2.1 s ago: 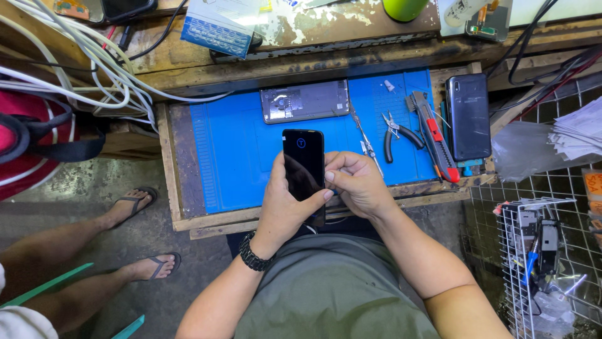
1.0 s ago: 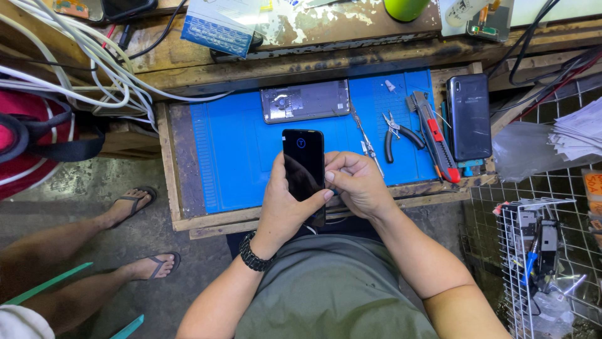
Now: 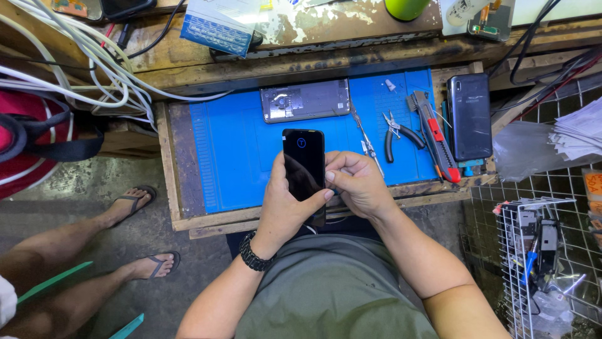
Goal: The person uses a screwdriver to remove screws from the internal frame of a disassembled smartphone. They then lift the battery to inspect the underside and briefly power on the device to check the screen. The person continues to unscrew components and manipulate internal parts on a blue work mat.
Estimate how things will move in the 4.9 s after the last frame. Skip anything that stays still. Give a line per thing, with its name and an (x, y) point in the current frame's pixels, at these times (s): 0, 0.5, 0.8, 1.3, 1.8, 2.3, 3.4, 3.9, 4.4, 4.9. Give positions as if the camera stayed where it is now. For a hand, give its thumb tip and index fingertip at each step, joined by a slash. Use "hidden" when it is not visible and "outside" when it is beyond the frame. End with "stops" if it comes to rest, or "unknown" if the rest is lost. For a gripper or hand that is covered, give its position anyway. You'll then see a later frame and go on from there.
opened black smartphone with exposed battery: (304, 174) (306, 173) (306, 170) (307, 169) (275, 140) (306, 148) (303, 162) stops
slim silver precision screwdriver: (363, 137) (363, 137) (363, 137) (363, 137) (363, 137) (363, 137) (387, 151) (390, 156) (353, 94) (344, 89)
left hand: (331, 193)/(298, 147) (305, 177)/(296, 144) (289, 174)/(289, 146) (291, 175)/(288, 147) (270, 162)/(258, 137) (305, 167)/(307, 144) (293, 189)/(287, 151) (294, 187)/(287, 154) (303, 189)/(293, 159) (305, 189)/(295, 159)
right hand: (328, 174)/(331, 174) (331, 168)/(330, 167) (334, 162)/(330, 159) (334, 161)/(330, 158) (347, 155)/(341, 149) (378, 151)/(375, 144) (399, 169)/(402, 154) (381, 159)/(397, 137) (343, 100)/(364, 70) (336, 95)/(352, 68)

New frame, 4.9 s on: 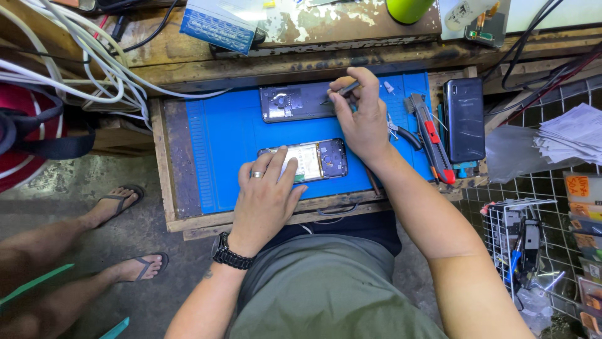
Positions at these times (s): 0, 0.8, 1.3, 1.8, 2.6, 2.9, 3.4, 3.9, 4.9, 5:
slim silver precision screwdriver: (345, 89) (374, 121) (373, 122) (373, 124) (351, 136) (350, 136) (346, 133) (347, 137) (345, 91) (344, 92)
right hand: (336, 96)/(353, 69) (363, 122)/(391, 99) (361, 124)/(388, 99) (359, 129)/(385, 106) (350, 138)/(361, 132) (347, 138)/(359, 130) (347, 139)/(359, 131) (350, 134)/(361, 131) (338, 97)/(356, 73) (339, 95)/(356, 72)

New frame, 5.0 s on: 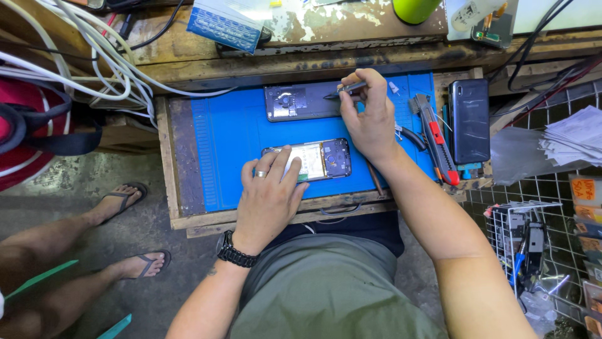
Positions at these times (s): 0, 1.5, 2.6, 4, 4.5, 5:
slim silver precision screwdriver: (348, 89) (366, 126) (339, 137) (338, 89) (355, 121) (356, 122)
right hand: (342, 93)/(360, 70) (355, 133)/(372, 109) (340, 140)/(351, 129) (333, 94)/(350, 66) (349, 122)/(367, 96) (350, 124)/(368, 98)

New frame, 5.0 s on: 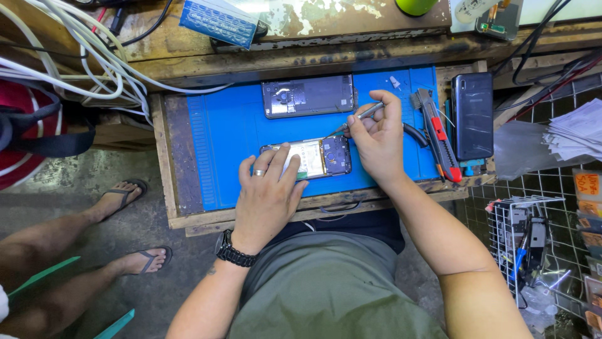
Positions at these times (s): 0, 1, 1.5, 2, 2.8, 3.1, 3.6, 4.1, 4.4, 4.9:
slim silver precision screwdriver: (357, 118) (329, 142) (334, 137) (332, 136) (346, 93) (349, 94) (368, 130) (382, 129) (377, 128) (376, 128)
right hand: (352, 119)/(370, 93) (329, 144)/(344, 139) (328, 140)/(342, 130) (330, 140)/(339, 131) (339, 103)/(354, 70) (343, 102)/(361, 69) (362, 135)/(385, 106) (375, 132)/(401, 107) (369, 132)/(393, 106) (366, 132)/(391, 107)

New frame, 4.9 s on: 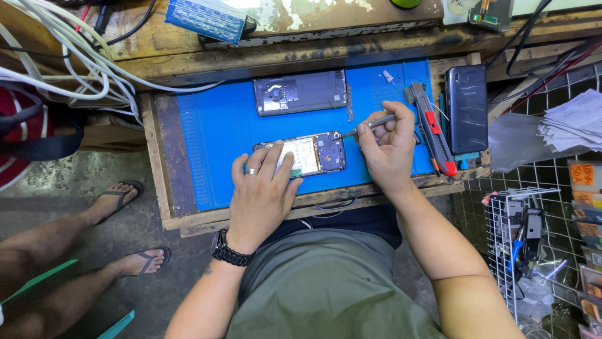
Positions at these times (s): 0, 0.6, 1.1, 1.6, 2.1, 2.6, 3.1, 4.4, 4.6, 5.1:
slim silver precision screwdriver: (370, 124) (371, 126) (368, 124) (372, 125) (370, 127) (342, 141) (336, 135) (333, 94) (332, 95) (378, 105)
left hand: (300, 183)/(291, 155) (300, 183)/(291, 154) (329, 179)/(321, 143) (339, 174)/(331, 134) (327, 185)/(317, 147) (294, 180)/(292, 154) stops
right hand: (360, 129)/(384, 102) (362, 129)/(386, 104) (361, 129)/(384, 103) (362, 129)/(387, 104) (360, 131)/(383, 106) (344, 143)/(357, 140) (338, 143)/(349, 131) (326, 103)/(342, 73) (325, 102)/(338, 73) (365, 112)/(391, 87)

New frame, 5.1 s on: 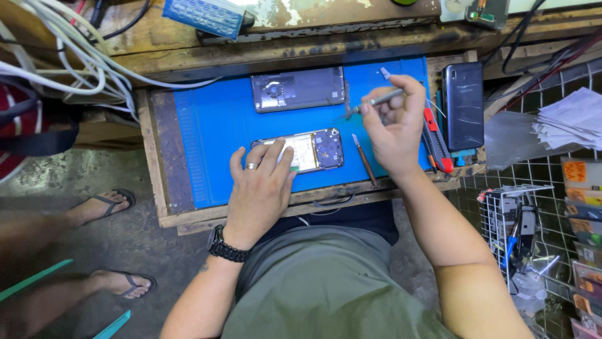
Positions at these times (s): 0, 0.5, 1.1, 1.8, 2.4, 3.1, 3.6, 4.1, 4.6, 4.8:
slim silver precision screwdriver: (376, 101) (380, 127) (377, 127) (352, 142) (348, 138) (343, 115) (325, 93) (363, 98) (381, 143) (380, 143)
right hand: (363, 107)/(390, 82) (374, 128)/(397, 105) (369, 129)/(392, 105) (350, 150)/(362, 142) (348, 144)/(360, 135) (350, 122)/(351, 109) (321, 100)/(334, 72) (356, 106)/(381, 79) (378, 147)/(402, 123) (377, 146)/(400, 123)

